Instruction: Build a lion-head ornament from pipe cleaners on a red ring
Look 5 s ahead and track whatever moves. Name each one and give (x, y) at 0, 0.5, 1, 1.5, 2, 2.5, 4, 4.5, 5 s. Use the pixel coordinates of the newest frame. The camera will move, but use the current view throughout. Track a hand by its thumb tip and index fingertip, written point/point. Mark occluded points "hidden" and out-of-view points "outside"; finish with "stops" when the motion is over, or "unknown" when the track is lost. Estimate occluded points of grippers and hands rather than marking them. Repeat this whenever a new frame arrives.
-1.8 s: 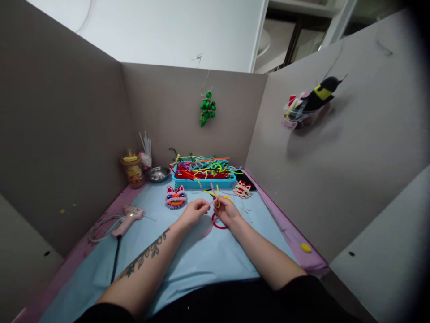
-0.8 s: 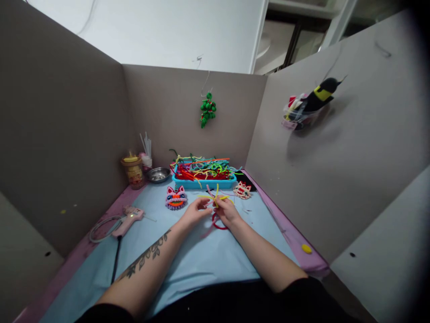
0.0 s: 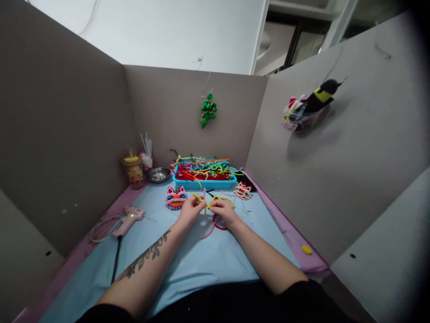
yellow and pink pipe cleaner piece: (208, 202) (209, 197) (207, 202) (208, 202) (204, 202) (203, 200) (199, 198) (206, 203) (205, 203)
left hand: (207, 202)/(205, 199) (206, 203)/(194, 192) (209, 203)/(198, 191) (209, 203)/(199, 193) (206, 201)/(199, 195) (203, 199)/(198, 195) (198, 197)/(193, 192) (206, 205)/(201, 192) (202, 201)/(199, 191)
right hand: (210, 208)/(211, 209) (212, 203)/(213, 205) (208, 207)/(209, 207) (208, 208)/(207, 207) (207, 209)/(208, 209) (207, 208)/(209, 209) (212, 203)/(211, 193) (207, 207)/(206, 206) (215, 199)/(213, 203)

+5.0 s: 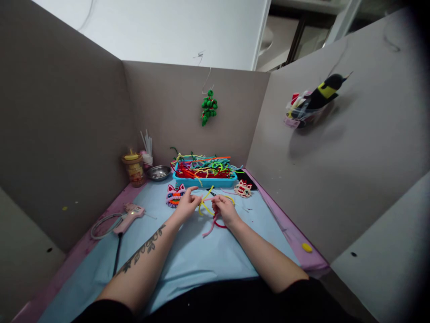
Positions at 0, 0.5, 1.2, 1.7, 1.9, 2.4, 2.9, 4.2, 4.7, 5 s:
right hand: (215, 197)/(213, 200) (209, 203)/(212, 206) (208, 205)/(208, 204) (208, 207)/(208, 204) (208, 205)/(209, 204) (209, 206)/(212, 206) (210, 206)/(211, 207) (215, 199)/(211, 201) (207, 207)/(209, 209) (207, 207)/(209, 204)

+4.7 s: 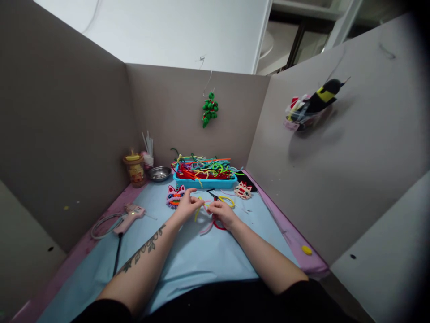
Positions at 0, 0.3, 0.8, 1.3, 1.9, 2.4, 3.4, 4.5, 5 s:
yellow and pink pipe cleaner piece: (202, 205) (205, 204) (203, 200) (202, 203) (204, 205) (207, 197) (203, 201) (201, 197) (207, 197)
left hand: (204, 202)/(198, 191) (205, 201)/(198, 191) (202, 198)/(194, 188) (200, 200)/(194, 192) (200, 203)/(196, 189) (199, 195)/(192, 183) (203, 197)/(195, 192) (199, 194)/(194, 191) (208, 204)/(199, 188)
right hand: (207, 208)/(209, 210) (208, 209)/(209, 205) (206, 209)/(207, 210) (205, 212)/(205, 211) (214, 199)/(210, 205) (212, 201)/(213, 205) (208, 207)/(209, 208) (213, 201)/(210, 198) (212, 202)/(211, 205)

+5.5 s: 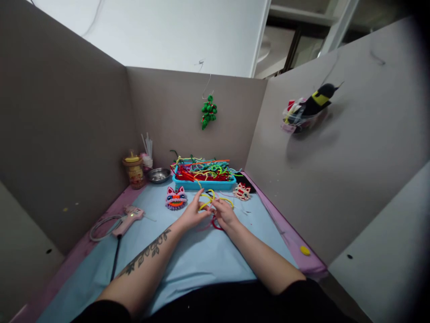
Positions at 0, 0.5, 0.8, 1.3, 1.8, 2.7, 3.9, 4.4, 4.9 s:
yellow and pink pipe cleaner piece: (209, 200) (211, 201) (211, 199) (208, 203) (201, 198) (204, 205) (205, 199) (227, 194) (227, 192)
red ring with pink pipe cleaner tail: (219, 222) (219, 222) (219, 222) (219, 222) (219, 222) (219, 222) (219, 222) (224, 220) (199, 192)
left hand: (211, 212)/(204, 189) (209, 212)/(205, 189) (209, 211)/(200, 187) (208, 205)/(195, 188) (199, 196)/(187, 193) (203, 202)/(193, 197) (207, 205)/(200, 190) (218, 223)/(218, 222) (198, 193)/(199, 196)
right hand: (212, 201)/(214, 203) (214, 200)/(216, 202) (216, 198)/(218, 201) (210, 204)/(211, 205) (207, 209)/(206, 205) (207, 212)/(206, 214) (209, 207)/(209, 207) (230, 192)/(234, 197) (231, 191)/(233, 192)

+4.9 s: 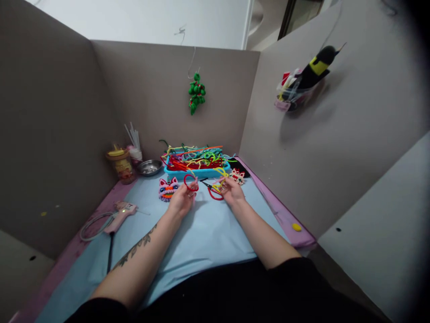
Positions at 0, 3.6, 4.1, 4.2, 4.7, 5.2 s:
yellow and pink pipe cleaner piece: (220, 179) (218, 180) (212, 180) (211, 180) (209, 185) (203, 188)
red ring with pink pipe cleaner tail: (191, 182) (202, 188) stops
right hand: (225, 178)/(226, 179) (224, 180)/(225, 183) (215, 184)/(216, 186) (213, 185)/(215, 188) (211, 187)/(212, 192) (207, 191)/(208, 195)

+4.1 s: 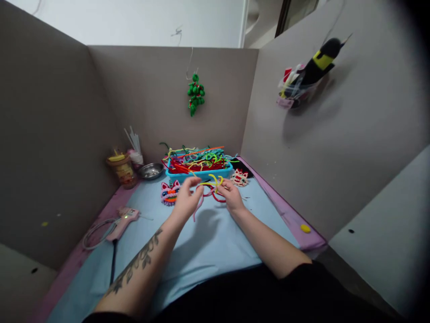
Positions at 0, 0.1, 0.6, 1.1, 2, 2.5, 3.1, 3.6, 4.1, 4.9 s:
yellow and pink pipe cleaner piece: (214, 182) (214, 182) (212, 187) (206, 190) (206, 190) (205, 190) (219, 183) (223, 180) (216, 182) (205, 188)
red ring with pink pipe cleaner tail: (206, 190) (205, 190) (204, 190) (203, 190) (204, 190) (203, 190) (205, 190) (196, 174) (200, 185) (203, 190)
left hand: (201, 186)/(199, 181) (211, 192)/(206, 185) (200, 191)/(201, 193) (198, 189)/(200, 191) (196, 192)/(198, 192) (197, 192)/(198, 189) (205, 194)/(205, 194) (199, 174)/(199, 175) (195, 186)/(193, 187) (197, 190)/(198, 189)
right hand: (218, 186)/(219, 188) (216, 187)/(218, 190) (214, 189)/(216, 194) (210, 194)/(212, 197) (210, 194)/(213, 198) (210, 194)/(213, 198) (223, 182)/(224, 184) (227, 179)/(229, 182) (219, 186)/(218, 187) (210, 193)/(210, 195)

